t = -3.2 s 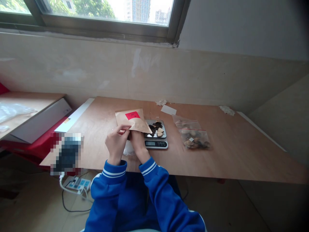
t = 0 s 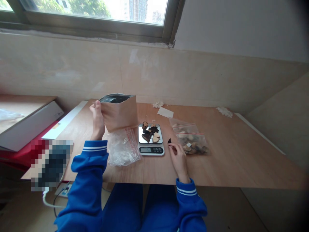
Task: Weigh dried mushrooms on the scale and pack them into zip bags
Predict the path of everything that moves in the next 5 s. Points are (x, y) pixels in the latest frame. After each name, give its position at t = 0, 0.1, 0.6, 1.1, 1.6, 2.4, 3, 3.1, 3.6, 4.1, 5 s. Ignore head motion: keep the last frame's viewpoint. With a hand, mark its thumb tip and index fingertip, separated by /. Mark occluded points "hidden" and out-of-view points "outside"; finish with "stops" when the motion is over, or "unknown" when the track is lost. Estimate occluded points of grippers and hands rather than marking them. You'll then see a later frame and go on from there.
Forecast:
clear zip bag with red seal: hidden hidden hidden hidden (124, 145) (140, 140) (136, 139) (136, 139) (133, 140) (129, 139) (132, 143)
pale dried mushroom slices: (156, 138) (156, 138) (156, 138) (156, 138) (156, 138) (157, 138) (158, 138) (158, 136) (132, 138) stops
dark brown dried mushroom pieces: (146, 137) (146, 137) (146, 137) (146, 137) (146, 137) (146, 137) (146, 137) (146, 137) (146, 137) (147, 137) (140, 134)
left hand: (97, 103)/(98, 104) (99, 107)/(95, 107) (135, 143)/(130, 146) (134, 144)/(129, 146) (128, 142)/(128, 146) (123, 135)/(122, 145) (126, 135)/(124, 144) (126, 135)/(125, 144) (124, 136)/(123, 144) (121, 137)/(122, 144) (125, 138)/(125, 144)
right hand: (171, 146)/(168, 145) (171, 147)/(168, 145) (174, 147)/(170, 144) (175, 149)/(169, 145) (162, 153)/(156, 151) (158, 132)/(158, 141) (157, 139)/(155, 137) (158, 135)/(157, 135) (154, 125)/(150, 124) (146, 137)/(146, 132) (132, 133)/(136, 128)

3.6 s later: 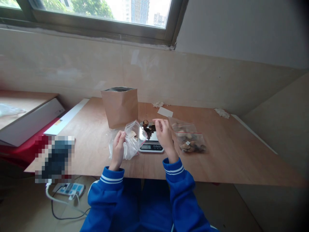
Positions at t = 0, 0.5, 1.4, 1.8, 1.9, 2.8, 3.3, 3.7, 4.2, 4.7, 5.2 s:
dark brown dried mushroom pieces: (148, 133) (148, 134) (142, 131) hidden hidden hidden hidden hidden hidden hidden hidden
blackish dried mushroom pieces: (153, 128) (153, 128) (153, 128) (153, 128) (153, 131) (146, 127) hidden hidden hidden hidden hidden
round brown dried mushroom: (146, 122) (146, 122) (146, 122) (146, 122) (146, 122) (145, 123) (145, 124) (148, 124) (144, 126) (136, 133) hidden
right hand: (155, 122)/(151, 122) (146, 135)/(146, 130) (134, 129)/(138, 125) (151, 125)/(149, 125) (151, 129)/(151, 123) (142, 126)/(143, 122) (146, 123)/(143, 119) (145, 123)/(145, 121) (137, 123)/(140, 120) (139, 122)/(140, 123) (138, 143)/(141, 131)

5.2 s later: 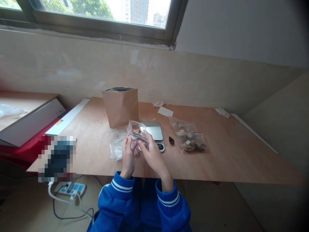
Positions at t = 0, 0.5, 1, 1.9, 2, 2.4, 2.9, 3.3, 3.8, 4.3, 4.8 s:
clear zip bag with red seal: (138, 135) (150, 144) (151, 145) (153, 144) (154, 142) (152, 147) stops
left hand: (130, 137)/(134, 139) (134, 137)/(138, 134) (136, 135)/(139, 141) (135, 134)/(141, 135) (136, 134)/(141, 135) (139, 138)/(141, 140) (136, 138)/(136, 139) (136, 139)/(137, 139) (138, 139)/(138, 140) (142, 141)/(142, 143) (141, 141)/(141, 141)
right hand: (139, 142)/(142, 130) (163, 138)/(154, 137) (161, 138)/(155, 140) (167, 138)/(165, 139) (170, 137)/(167, 138) (170, 139)/(164, 141) (164, 142)/(162, 143) stops

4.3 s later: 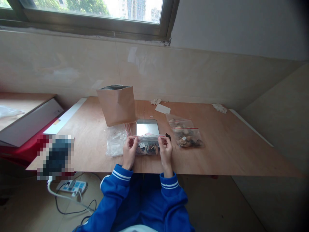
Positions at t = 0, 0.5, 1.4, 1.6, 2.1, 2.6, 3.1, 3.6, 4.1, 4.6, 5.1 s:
right hand: (160, 138)/(159, 138) (162, 138)/(161, 138) (162, 138)/(160, 138) (162, 138)/(160, 138) (157, 139)/(156, 139) (157, 139)/(156, 139) (154, 140)/(153, 140) (155, 140)/(154, 141) (142, 143)/(141, 143) (146, 141)/(144, 145) (142, 140)/(141, 143)

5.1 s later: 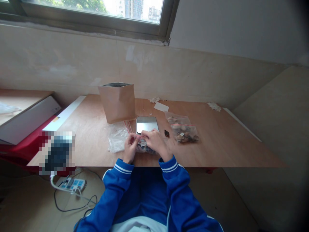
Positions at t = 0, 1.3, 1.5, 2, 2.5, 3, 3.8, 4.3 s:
kraft paper pouch with red label: (118, 102) (118, 102) (118, 102) (118, 102) (118, 102) (118, 102) (118, 102) (121, 108)
clear zip bag with red seal: (144, 144) (145, 145) (145, 145) (176, 140) (187, 142) (189, 137) stops
single dark dried mushroom piece: (167, 133) (167, 133) (167, 133) (167, 133) (167, 133) (167, 133) (149, 124) hidden
left hand: (140, 136)/(139, 138) (131, 134)/(134, 137) (131, 134)/(133, 138) (127, 133)/(131, 139) (127, 133)/(129, 140) (128, 133)/(131, 140) (117, 93)/(113, 81) (117, 103)/(117, 103)
right hand: (143, 136)/(142, 139) (155, 137)/(153, 140) (156, 137)/(155, 140) (189, 125)/(185, 131) (200, 131)/(202, 130) (177, 130)/(176, 127) (153, 126)/(148, 122) (147, 127)/(139, 120)

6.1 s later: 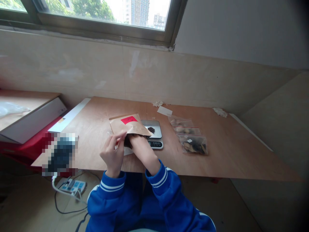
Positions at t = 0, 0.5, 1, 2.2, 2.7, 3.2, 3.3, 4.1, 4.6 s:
curled brown dried mushroom pieces: hidden hidden (161, 128) (154, 124) stops
tan and dark dried mushroom pieces: hidden hidden hidden hidden hidden hidden hidden (137, 136) (157, 132)
left hand: (124, 135)/(125, 133) (124, 134)/(125, 132) (120, 129)/(120, 127) (123, 132)/(123, 129) (125, 137)/(126, 132) (125, 137)/(126, 132) (125, 137)/(126, 132) (128, 134)/(128, 130) (121, 131)/(121, 128)
right hand: (130, 137)/(124, 134) (130, 140)/(125, 140) (162, 128)/(162, 126) (145, 137)/(137, 137) (120, 130)/(115, 129) unknown

